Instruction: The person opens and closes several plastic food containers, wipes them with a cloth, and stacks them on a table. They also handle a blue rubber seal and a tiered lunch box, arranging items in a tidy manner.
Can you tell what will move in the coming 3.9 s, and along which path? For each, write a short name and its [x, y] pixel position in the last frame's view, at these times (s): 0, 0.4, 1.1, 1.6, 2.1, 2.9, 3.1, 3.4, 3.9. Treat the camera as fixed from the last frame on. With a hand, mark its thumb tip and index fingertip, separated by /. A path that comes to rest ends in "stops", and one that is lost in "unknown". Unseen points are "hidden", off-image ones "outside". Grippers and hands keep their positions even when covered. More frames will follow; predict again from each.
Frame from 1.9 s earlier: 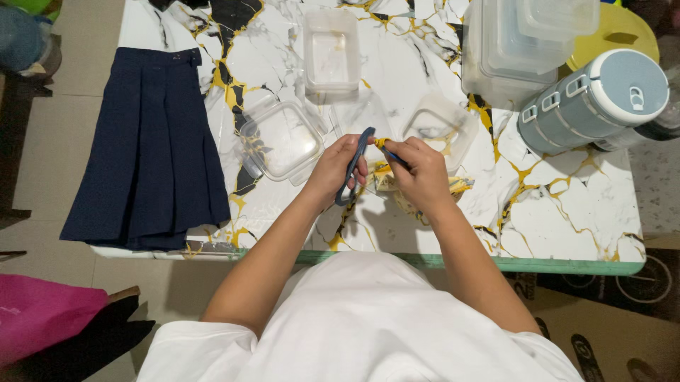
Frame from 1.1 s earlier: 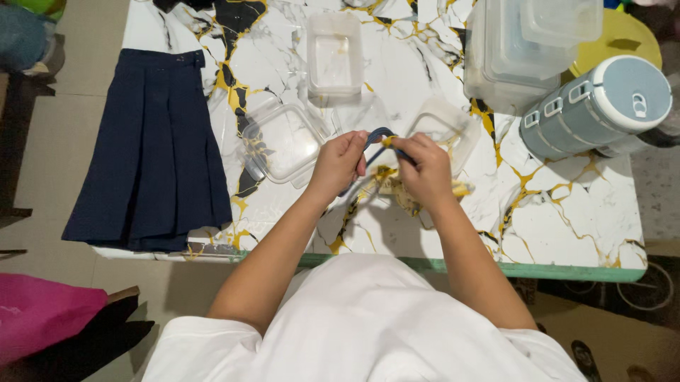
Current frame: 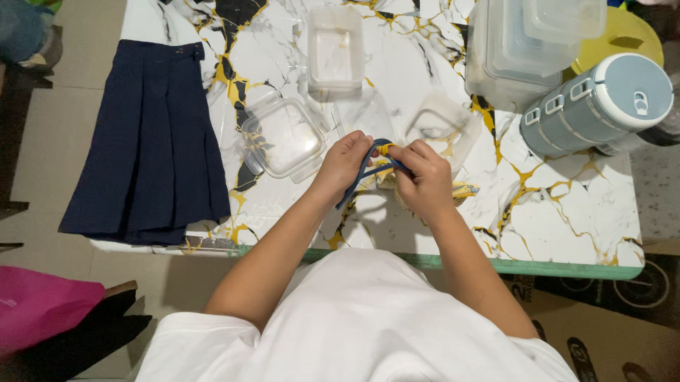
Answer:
yellow patterned cloth: [407, 188] [407, 188] [405, 187] [409, 185] [416, 176] [412, 188] stops
right hand: [400, 164]/[392, 149] [399, 161]/[390, 146] [395, 154]/[389, 143] [393, 157]/[383, 144] [394, 163]/[377, 152] [399, 155]/[387, 144] [396, 157]/[384, 145] [392, 162]/[374, 155] [400, 161]/[383, 149]

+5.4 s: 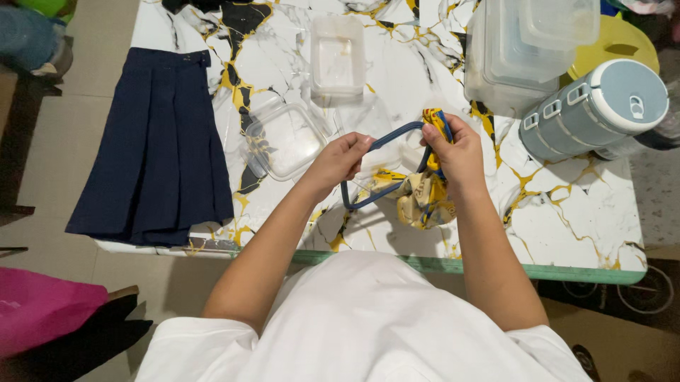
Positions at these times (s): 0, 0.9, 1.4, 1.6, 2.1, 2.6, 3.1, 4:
yellow patterned cloth: [423, 191] [410, 187] [422, 190] [413, 192] [415, 190] [414, 191] [402, 198] [403, 196]
left hand: [366, 134]/[375, 151] [369, 136]/[383, 148] [367, 137]/[379, 149] [369, 135]/[370, 153] [370, 136]/[383, 148] [363, 136]/[390, 149] [362, 134]/[387, 143] [364, 137]/[372, 156]
right hand: [425, 127]/[426, 119] [400, 163]/[398, 147] [397, 159]/[390, 147] [397, 157]/[390, 143] [384, 166]/[379, 151] [407, 140]/[415, 127] [399, 150]/[405, 145] [387, 153]/[385, 142]

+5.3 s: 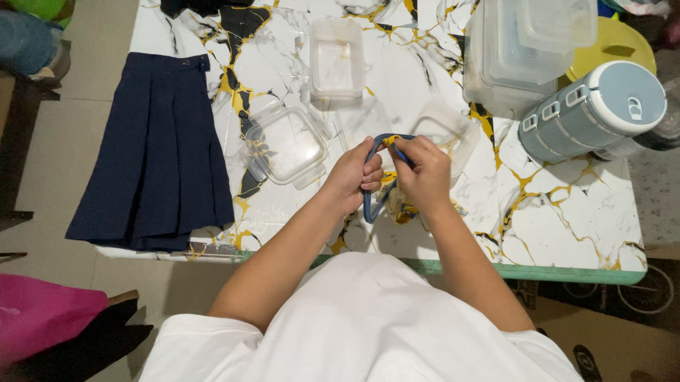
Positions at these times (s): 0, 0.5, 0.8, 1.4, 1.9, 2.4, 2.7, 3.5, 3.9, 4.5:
left hand: [369, 137]/[385, 150] [372, 134]/[369, 157] [378, 140]/[402, 156] [372, 141]/[392, 150] [374, 140]/[396, 152] [367, 143]/[377, 146] [365, 141]/[378, 153] [376, 144]/[389, 150] [375, 144]/[389, 151] [372, 141]/[393, 156]
right hand: [394, 151]/[395, 143] [397, 150]/[399, 142] [398, 142]/[405, 131] [411, 155]/[411, 144] [407, 163]/[404, 147] [406, 164]/[404, 147] [402, 165]/[400, 150] [405, 160]/[397, 147] [402, 166]/[394, 153] [404, 144]/[409, 130]

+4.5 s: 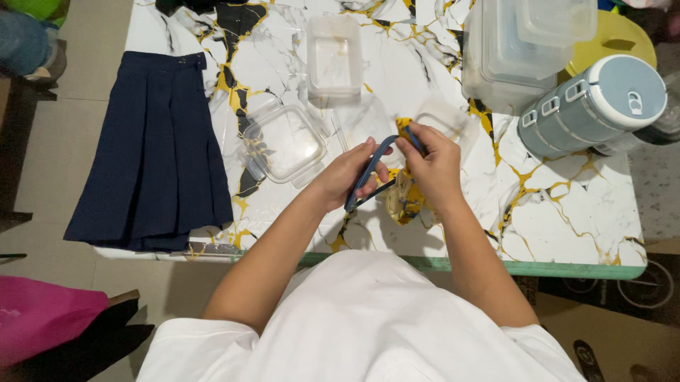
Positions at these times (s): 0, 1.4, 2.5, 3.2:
yellow patterned cloth: [404, 194] [403, 195] [391, 207] [393, 210]
right hand: [401, 142]/[406, 127] [408, 163]/[395, 151] [391, 171]/[376, 161] [402, 170]/[387, 155]

